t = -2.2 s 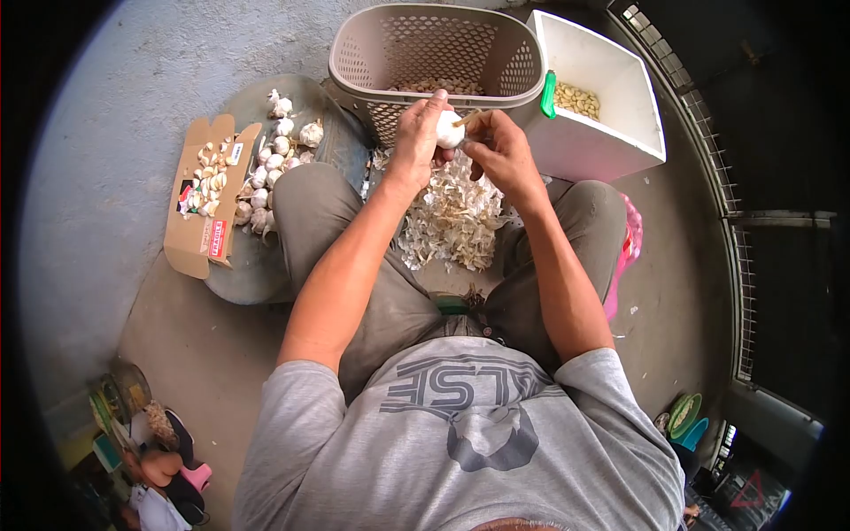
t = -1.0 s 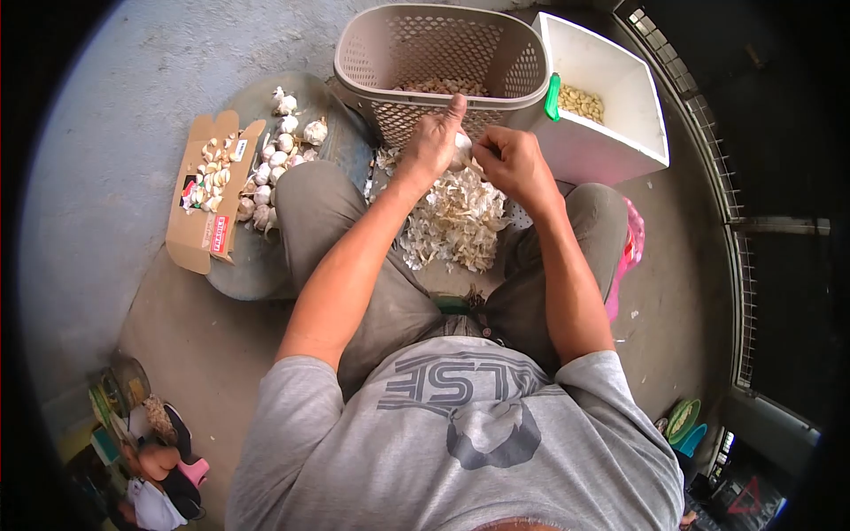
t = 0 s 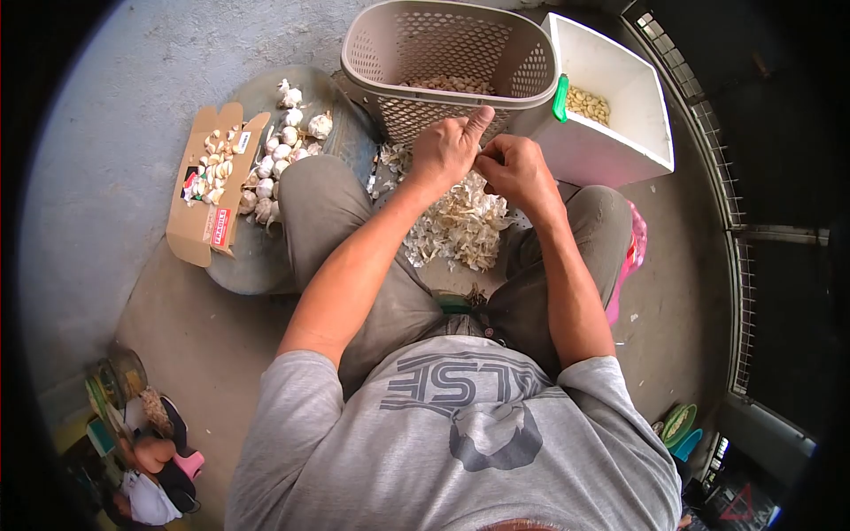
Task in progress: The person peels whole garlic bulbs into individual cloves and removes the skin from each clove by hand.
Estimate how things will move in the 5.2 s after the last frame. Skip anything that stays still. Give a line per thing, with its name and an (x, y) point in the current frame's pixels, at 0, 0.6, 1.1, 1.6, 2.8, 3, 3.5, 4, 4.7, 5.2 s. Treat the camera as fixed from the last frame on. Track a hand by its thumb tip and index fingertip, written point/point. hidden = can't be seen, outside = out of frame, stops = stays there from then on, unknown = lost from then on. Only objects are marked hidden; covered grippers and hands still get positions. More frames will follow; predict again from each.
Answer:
white garlic bulb: (477, 154) (471, 150) (464, 139) (485, 129) (479, 137) (480, 132) (492, 134) (505, 128) (494, 131) (495, 127)
left hand: (492, 108)/(470, 147) (472, 95)/(478, 142) (461, 88)/(474, 128) (484, 112)/(483, 130) (468, 115)/(474, 127) (462, 109)/(473, 128) (484, 131)/(488, 135) (476, 136)/(474, 144) (478, 122)/(468, 127) (475, 138)/(472, 137)
right hand: (486, 162)/(488, 164) (499, 154)/(504, 157) (486, 160)/(491, 128) (470, 143)/(485, 118) (462, 157)/(478, 119) (462, 151)/(481, 112) (472, 152)/(493, 112) (493, 137)/(500, 107) (512, 108)/(491, 132) (507, 108)/(495, 120)

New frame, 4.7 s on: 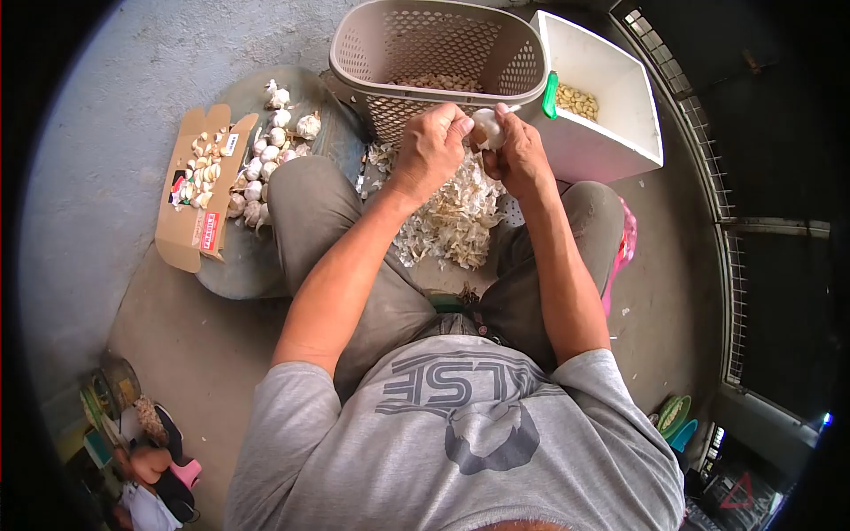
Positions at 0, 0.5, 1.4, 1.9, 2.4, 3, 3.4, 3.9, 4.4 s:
white garlic bulb: (486, 129) (486, 125) (441, 110) (445, 110) (446, 117) (454, 118) (456, 120) (466, 121) (452, 129)
green utility knife: (550, 96) (550, 96) (550, 96) (555, 90) (459, 129) (433, 135) (425, 140) (431, 131) (537, 101)
left hand: (470, 120)/(460, 125) (466, 136)/(464, 135) (425, 87)/(459, 95) (428, 86)/(465, 96) (434, 89)/(462, 99) (450, 79)/(463, 112) (454, 83)/(458, 114) (462, 83)/(457, 113) (445, 97)/(457, 117)
right hand: (503, 106)/(483, 130) (499, 106)/(487, 117) (549, 78)/(566, 68) (564, 86)/(559, 83) (496, 155)/(496, 134) (487, 155)/(489, 127) (483, 152)/(483, 127) (493, 140)/(498, 116) (570, 109)/(572, 95)

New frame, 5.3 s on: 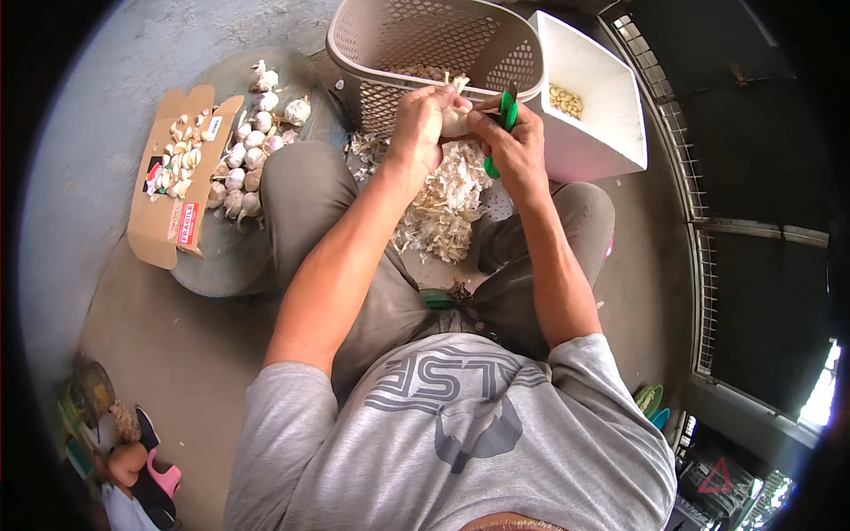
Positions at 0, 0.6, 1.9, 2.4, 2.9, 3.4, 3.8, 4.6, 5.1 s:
white garlic bulb: (454, 119) (469, 117) (454, 123) (485, 106) (475, 102) (485, 97) (482, 98) (489, 114) (488, 123)
green utility knife: (502, 127) (519, 119) (489, 145) (517, 134) (515, 109) (509, 116) (508, 105) (535, 112) (527, 115)
left hand: (449, 85)/(463, 99) (468, 90)/(476, 102) (448, 83)/(459, 91) (471, 97)/(470, 89) (471, 93)/(474, 85) (492, 109)/(482, 75) (494, 109)/(481, 77) (494, 115)/(483, 94) (498, 129)/(490, 108)
right hand: (471, 116)/(472, 115) (486, 100)/(488, 109) (470, 121)/(462, 109) (482, 113)/(487, 101) (499, 109)/(502, 91) (505, 126)/(512, 117) (506, 113)/(511, 117) (507, 113)/(511, 102) (516, 123)/(523, 122)

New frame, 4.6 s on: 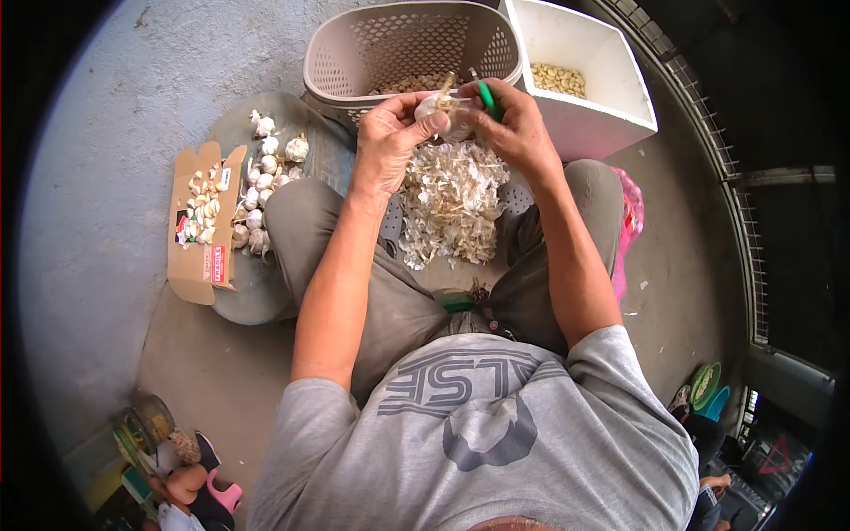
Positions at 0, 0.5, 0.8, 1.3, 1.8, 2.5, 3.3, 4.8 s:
white garlic bulb: (444, 115) (448, 124) (452, 125) (445, 118) (460, 138) (450, 133) (443, 121) (423, 99)
green utility knife: (487, 100) (485, 104) (487, 113) (499, 103) (481, 106) (486, 106) (481, 130) (457, 124)
left hand: (444, 115)/(436, 97) (456, 128)/(449, 108) (438, 120)/(446, 108) (429, 109)/(438, 104) (455, 130)/(461, 121) (447, 128)/(446, 111) (458, 137)/(456, 107) (430, 102)/(420, 83)
right hand: (459, 110)/(466, 97) (478, 116)/(487, 113) (483, 127)/(490, 121) (476, 119)/(478, 105) (478, 113)/(491, 114) (472, 117)/(482, 113) (447, 122)/(452, 125) (455, 141)/(458, 115)

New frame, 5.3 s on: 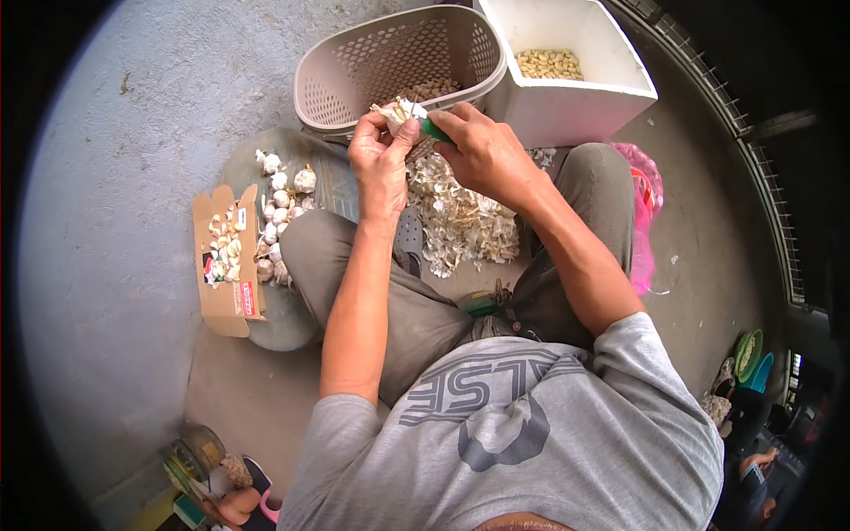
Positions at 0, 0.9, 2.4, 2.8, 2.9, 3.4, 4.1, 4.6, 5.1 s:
white garlic bulb: (404, 117) (400, 119) (422, 147) (427, 147) (424, 143) (398, 123) (416, 123) stops
green utility knife: (436, 130) (427, 126) (444, 128) (458, 121) (456, 128) (464, 120) (469, 136) (470, 134) (471, 130)
left hand: (413, 121)/(399, 109) (410, 119)/(391, 109) (429, 141)/(420, 124) (414, 138)/(421, 124) (410, 136)/(418, 123) (383, 125)/(384, 111) (429, 133)/(413, 110) (421, 132)/(408, 112) (403, 125)/(403, 113)
right hand: (441, 146)/(435, 119) (435, 143)/(434, 119) (442, 134)/(452, 128) (452, 132)/(460, 129) (446, 133)/(455, 130) (455, 131)/(459, 128) (440, 126)/(449, 140) (444, 127)/(452, 140) (436, 118)/(446, 130)

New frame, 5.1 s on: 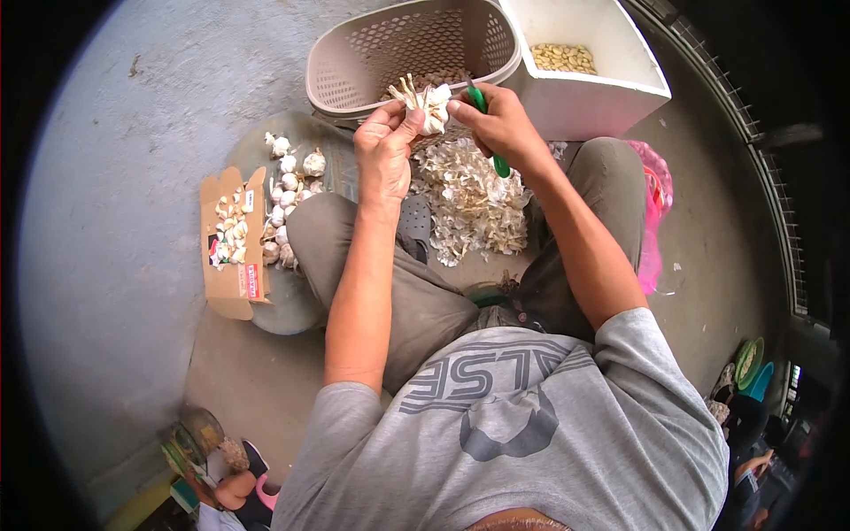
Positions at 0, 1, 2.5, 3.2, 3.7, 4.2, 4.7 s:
green utility knife: (485, 117) (484, 126) (470, 112) (464, 125) (476, 124) (467, 131) (484, 126)
left hand: (417, 110)/(418, 97) (444, 124)/(427, 100) (419, 109)/(405, 92) (419, 111)/(409, 95) (421, 110)/(413, 97) (419, 112)/(422, 100) (403, 107)/(426, 97)
right hand: (451, 104)/(460, 116) (455, 112)/(461, 124) (454, 117)/(465, 117) (465, 132)/(474, 129) (442, 113)/(452, 121) (432, 109)/(446, 117) (449, 88)/(448, 100)

